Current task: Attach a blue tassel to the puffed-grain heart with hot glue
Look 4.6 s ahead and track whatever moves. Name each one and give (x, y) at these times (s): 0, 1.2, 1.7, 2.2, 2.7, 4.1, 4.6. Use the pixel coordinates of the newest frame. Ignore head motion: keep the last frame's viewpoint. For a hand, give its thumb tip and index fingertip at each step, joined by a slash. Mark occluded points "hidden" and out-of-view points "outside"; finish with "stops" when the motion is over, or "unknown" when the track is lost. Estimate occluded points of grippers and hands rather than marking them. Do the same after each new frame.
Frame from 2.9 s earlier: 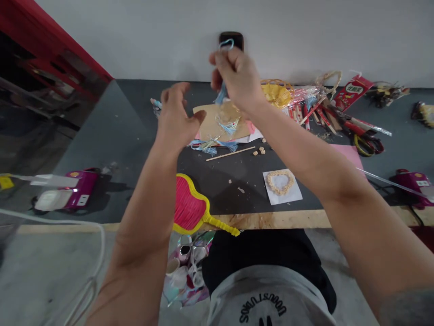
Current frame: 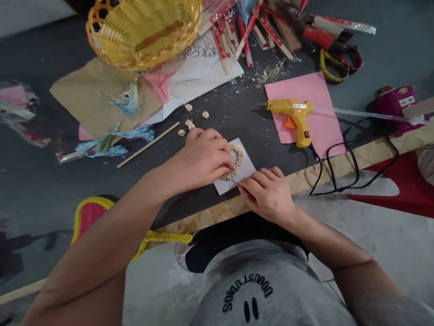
blue tassel with cord loop: hidden (234, 195) (232, 205) (234, 205) (231, 204) (237, 200) (239, 194)
left hand: (228, 166)/(227, 171) (242, 179)/(248, 190) (242, 202)/(232, 208) (228, 208)/(228, 210) (220, 202)/(222, 210) (235, 207)/(229, 193) (232, 205)/(234, 196)
right hand: (241, 184)/(244, 188) (249, 188)/(245, 190) (244, 189)/(244, 191) (243, 202)/(242, 206) (245, 201)/(244, 207) (241, 194)/(244, 200) (242, 183)/(251, 193)

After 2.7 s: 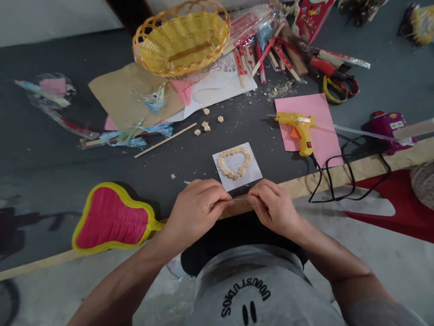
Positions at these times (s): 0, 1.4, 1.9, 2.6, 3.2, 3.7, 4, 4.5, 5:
blue tassel with cord loop: (237, 199) (243, 196) (244, 191) (246, 213) (246, 213) stops
left hand: (227, 196)/(228, 204) (240, 203)/(235, 189) (237, 202)/(240, 193) (240, 197)/(248, 192) (242, 195)/(248, 190) stops
right hand: (251, 196)/(249, 203) (247, 190)/(249, 197) (249, 180)/(256, 191) (232, 171)/(239, 171) (232, 166)/(238, 171) (234, 167)/(240, 172) (234, 167)/(240, 171) (232, 166)/(237, 169) (231, 166)/(236, 167)

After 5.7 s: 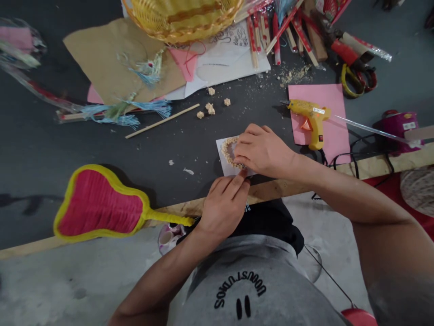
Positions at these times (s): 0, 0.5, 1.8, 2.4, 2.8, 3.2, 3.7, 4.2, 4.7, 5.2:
blue tassel with cord loop: (247, 207) (247, 208) (239, 183) (240, 197) (240, 199) (242, 200) (242, 201) (242, 201) (245, 197) (245, 197)
left hand: (244, 189)/(249, 184) (244, 188)/(248, 183) (233, 183)/(242, 177) (237, 184)/(245, 180) (237, 157)/(249, 158) (243, 155)/(245, 160) (243, 157)/(241, 160) (237, 162)/(242, 152) (235, 168)/(236, 155) (236, 166)/(236, 163)
right hand: (234, 155)/(238, 155) (234, 155)/(238, 154) (254, 190)/(237, 186) (254, 190)/(242, 187) (256, 189)/(242, 186) (255, 189)/(243, 187) (250, 192)/(246, 191) (250, 190)/(246, 190) (255, 175)/(248, 170) (252, 174)/(246, 171)

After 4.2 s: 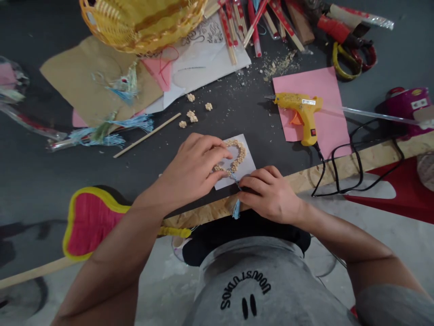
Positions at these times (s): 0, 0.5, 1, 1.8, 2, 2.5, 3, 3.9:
left hand: (226, 169)/(230, 157) (226, 175)/(225, 162) (226, 173)/(226, 170) (227, 172)/(226, 169) (227, 172)/(226, 170) (227, 172)/(226, 169) (224, 175)/(224, 168) (229, 214)/(234, 206)
right hand: (243, 197)/(239, 196) (245, 181)/(238, 176) (242, 180)/(237, 177) (239, 185)/(238, 182) (240, 185)/(238, 183) (239, 187)/(238, 183) (246, 180)/(238, 176) (255, 181)/(245, 176)

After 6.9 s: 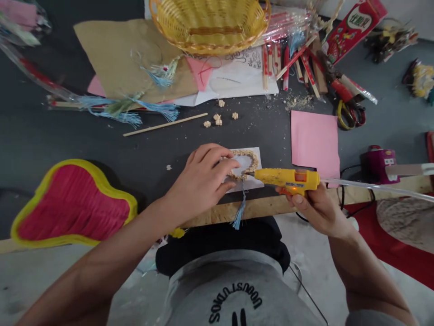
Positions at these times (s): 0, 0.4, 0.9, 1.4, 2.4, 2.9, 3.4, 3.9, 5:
yellow hot glue gun: (290, 179) (288, 168) (286, 163) (287, 184) (297, 178) (292, 180) (286, 185) (282, 197) (279, 199)
left hand: (233, 179)/(237, 168) (232, 183)/(235, 186) (226, 185)/(235, 179) (234, 181)/(240, 171) (240, 180)/(238, 176) (238, 180)/(238, 177) (227, 184)/(230, 183) (222, 189)/(231, 165) (223, 193)/(230, 162)
right hand: (293, 197)/(282, 189) (296, 184)/(284, 170) (293, 180)/(282, 167) (290, 200)/(279, 194) (300, 193)/(288, 185) (294, 196)/(284, 186) (290, 203)/(279, 194) (282, 216)/(276, 194) (279, 217)/(272, 213)

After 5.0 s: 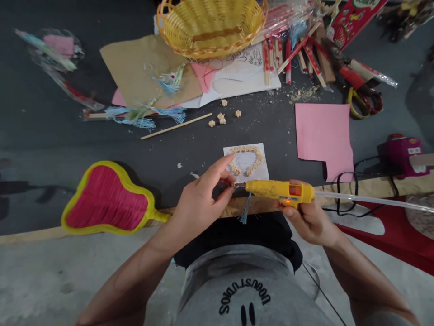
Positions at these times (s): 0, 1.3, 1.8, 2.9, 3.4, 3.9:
yellow hot glue gun: (283, 192) (288, 189) (303, 137) stops
small puffed-grain piece: (232, 184) (233, 181) (235, 188) (244, 191) (245, 179) hidden
left hand: (228, 188)/(232, 157) (235, 183)/(223, 155) (236, 191)/(225, 162) (238, 195)/(225, 167) (228, 183)/(236, 167) (228, 183)/(237, 164)
right hand: (284, 210)/(277, 206) (292, 206)/(281, 202) (313, 135)/(317, 135) (247, 195)/(241, 193) (249, 181)/(247, 180) (248, 177)/(248, 177)

